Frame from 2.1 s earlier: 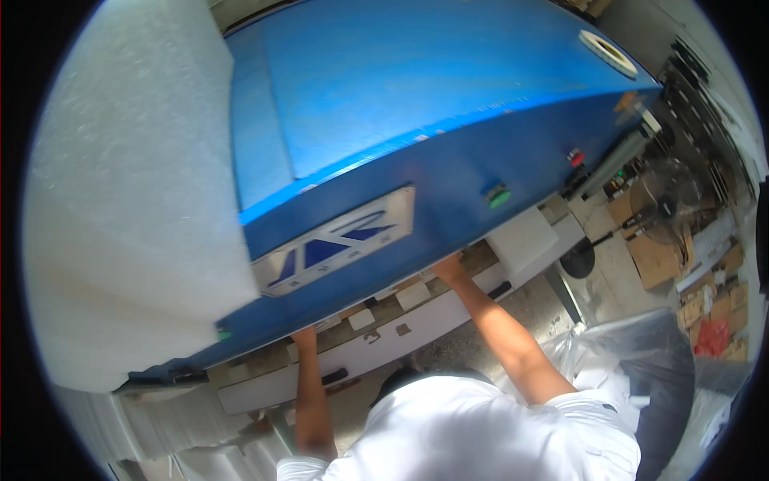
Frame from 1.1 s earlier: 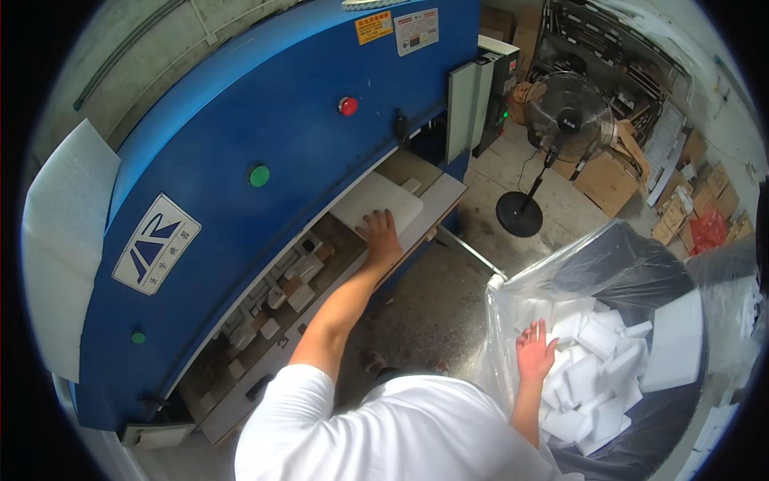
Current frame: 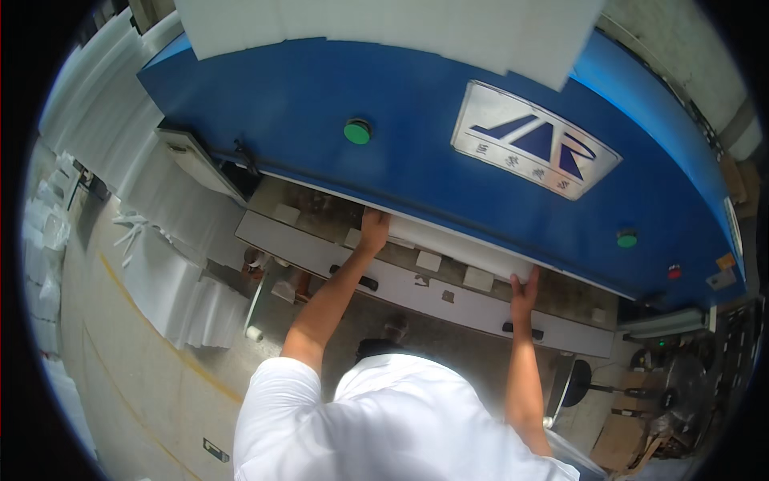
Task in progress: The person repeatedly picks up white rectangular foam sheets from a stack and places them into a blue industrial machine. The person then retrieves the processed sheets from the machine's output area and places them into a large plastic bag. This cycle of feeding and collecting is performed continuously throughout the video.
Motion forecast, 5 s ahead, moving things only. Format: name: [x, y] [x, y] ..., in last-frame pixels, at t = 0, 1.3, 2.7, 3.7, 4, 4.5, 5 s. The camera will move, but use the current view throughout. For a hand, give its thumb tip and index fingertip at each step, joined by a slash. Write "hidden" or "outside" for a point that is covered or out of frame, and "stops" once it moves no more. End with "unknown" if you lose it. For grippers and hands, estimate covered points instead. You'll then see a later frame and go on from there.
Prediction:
white foam sheet: outside outside [643, 127] [562, 368] [569, 370] [569, 305] [569, 308]
left hand: [387, 214]/[389, 207] [390, 131]/[353, 90] [550, 216]/[542, 136] [368, 248]/[360, 238] [374, 252]/[359, 235] [405, 225]/[396, 201] [411, 205]/[408, 189]
right hand: [515, 276]/[533, 261] [600, 239]/[638, 233] [541, 415]/[549, 408] [562, 429]/[567, 428] [566, 425]/[568, 423] [547, 317]/[568, 312] [516, 249]/[524, 241]

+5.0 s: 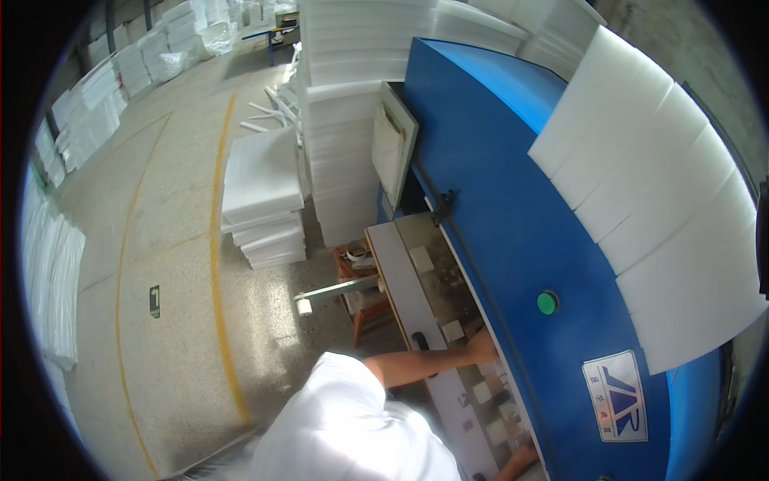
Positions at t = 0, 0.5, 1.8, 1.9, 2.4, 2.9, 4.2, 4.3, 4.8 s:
white foam sheet: hidden [484, 430] outside hidden hidden hidden hidden hidden hidden
white foam sheet: outside outside outside [476, 474] hidden hidden hidden hidden hidden
white foam sheet: [732, 374] [732, 374] [732, 374] [732, 374] [732, 374] [732, 374] [691, 250] [696, 249] [699, 421]
left hand: [510, 346]/[518, 333] [451, 389]/[452, 379] [443, 475]/[473, 460] [443, 433]/[458, 417] [495, 328]/[500, 318] [483, 349]/[494, 341] [731, 232]/[734, 184] [732, 236]/[738, 189] [622, 448]/[658, 423]
right hand: [537, 433]/[545, 431] outside outside outside [530, 436]/[545, 432] [530, 461]/[546, 472] outside outside outside

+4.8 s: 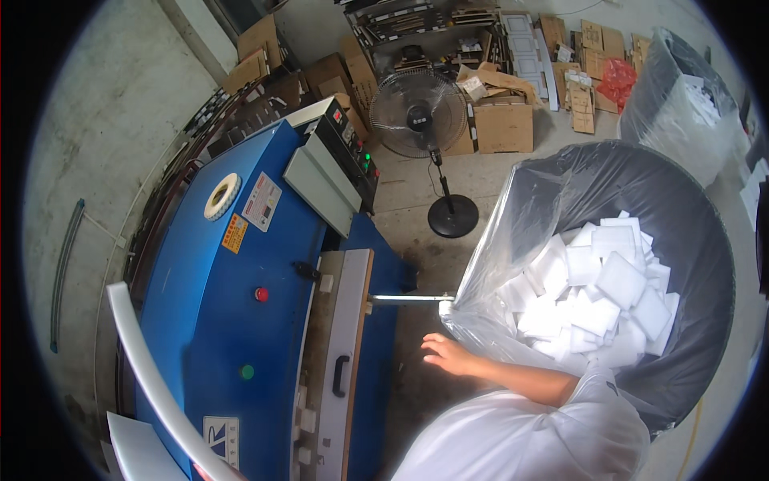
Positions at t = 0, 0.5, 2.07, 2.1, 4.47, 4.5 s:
white foam sheet: [156, 391] [360, 419] [322, 345] [322, 345] [310, 423] [310, 422]
left hand: [220, 475]/[197, 477] [300, 471]/[293, 463] [311, 467]/[304, 468] [311, 465]/[305, 467] [299, 472]/[294, 471] [296, 470]/[291, 469]
right hand: [423, 360]/[420, 348] [408, 354]/[389, 329] [327, 376]/[320, 349] [323, 385]/[311, 360] [314, 392]/[299, 377] [310, 390]/[296, 378]

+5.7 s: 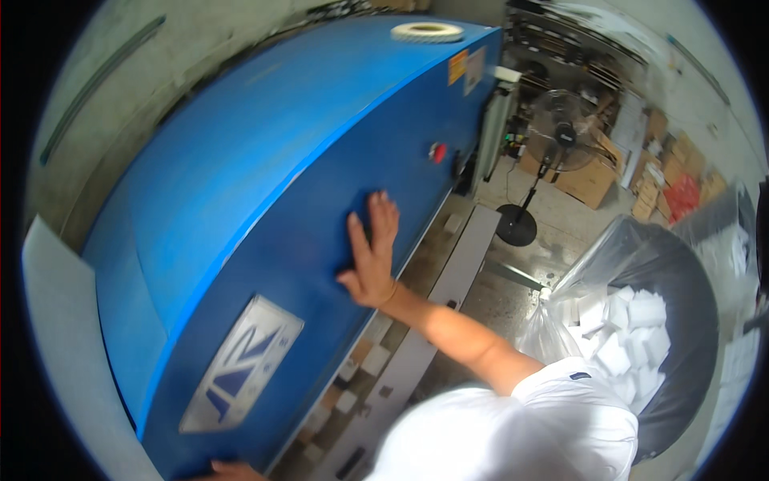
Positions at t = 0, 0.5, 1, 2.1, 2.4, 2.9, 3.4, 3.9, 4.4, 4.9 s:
white foam sheet: hidden hidden hidden hidden hidden hidden hidden hidden [415, 360] [685, 326]
white foam sheet: [72, 361] [72, 361] hidden [471, 352] [491, 276] [492, 262] [429, 246] [415, 256] [415, 256] [416, 246]
left hand: [206, 459]/outside outside unknown
right hand: [338, 276]/[351, 212] [406, 332]/[413, 286] [505, 324]/[506, 297] [550, 304]/[539, 275] [566, 276]/[566, 262] [553, 266]/[555, 258] [444, 263]/[454, 236] [361, 290]/[356, 281] [500, 322]/[490, 304] [595, 314]/[577, 307]

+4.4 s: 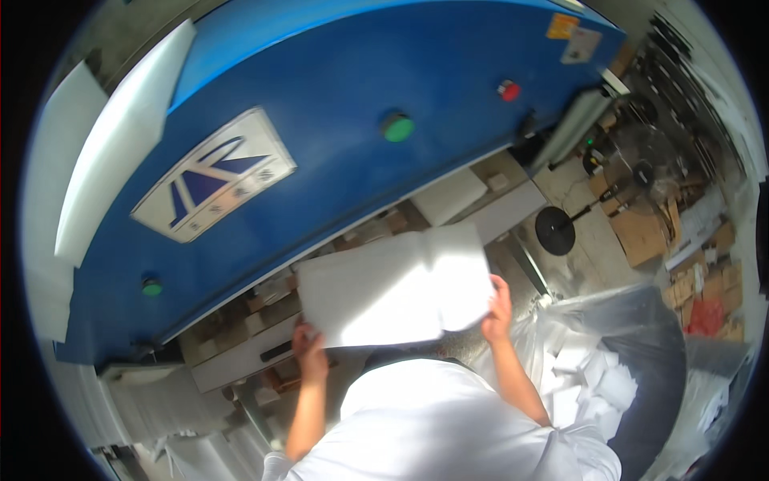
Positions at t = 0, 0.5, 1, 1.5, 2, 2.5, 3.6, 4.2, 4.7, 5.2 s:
white foam sheet: [394, 289] [632, 436] hidden hidden hidden hidden hidden hidden hidden hidden
white foam sheet: [449, 196] [457, 190] [481, 258] [359, 281] hidden hidden hidden hidden hidden hidden
white foam sheet: [120, 144] [120, 144] [120, 144] [120, 144] [120, 144] [120, 144] [144, 100] [599, 289] [489, 302] [473, 260]
left hand: [324, 336]/[314, 329] [458, 223]/[456, 195] [430, 313]/[438, 281] [293, 338]/[286, 325] [279, 279]/[266, 267] [266, 318]/[259, 312] [143, 194]/[108, 141] [426, 250]/[420, 219] [389, 282]/[383, 268] [274, 323]/[266, 320]
right hand: [487, 302]/[490, 280] [572, 358]/[563, 340] [545, 322]/[543, 309] [449, 276]/[455, 254] [390, 219]/[389, 206] [416, 220]/[448, 195] [425, 317]/[443, 280] [611, 337]/[604, 314] [559, 313]/[561, 298] [507, 259]/[533, 234]

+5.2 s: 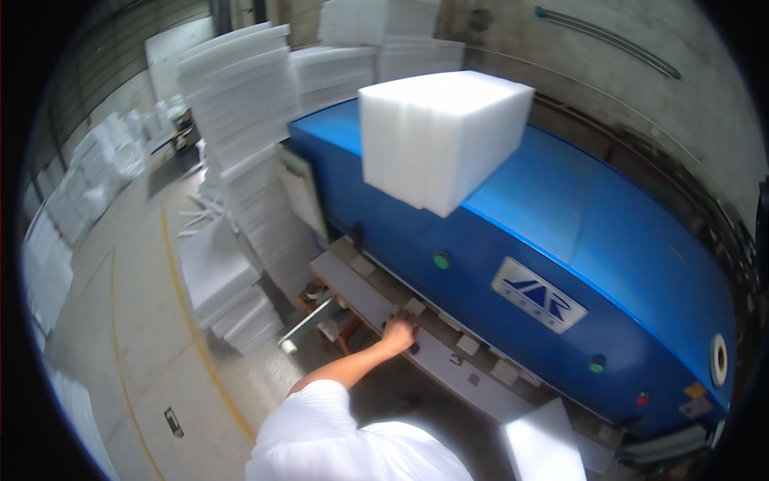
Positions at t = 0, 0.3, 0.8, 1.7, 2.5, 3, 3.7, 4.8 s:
white foam sheet: [544, 445] [550, 431] [568, 409] hidden [585, 428] [579, 399] [486, 397] hidden
left hand: [418, 327]/[415, 318] [409, 328]/[410, 319] [412, 331]/[408, 317] [461, 312]/[463, 294] outside [548, 413]/[574, 401] [422, 368]/[429, 353] [436, 326]/[440, 310]
right hand: [549, 467]/[574, 471] [540, 436]/[566, 437] [537, 423]/[559, 424] [534, 368]/[546, 363] outside outside [515, 463]/[523, 458] [547, 402]/[569, 404]

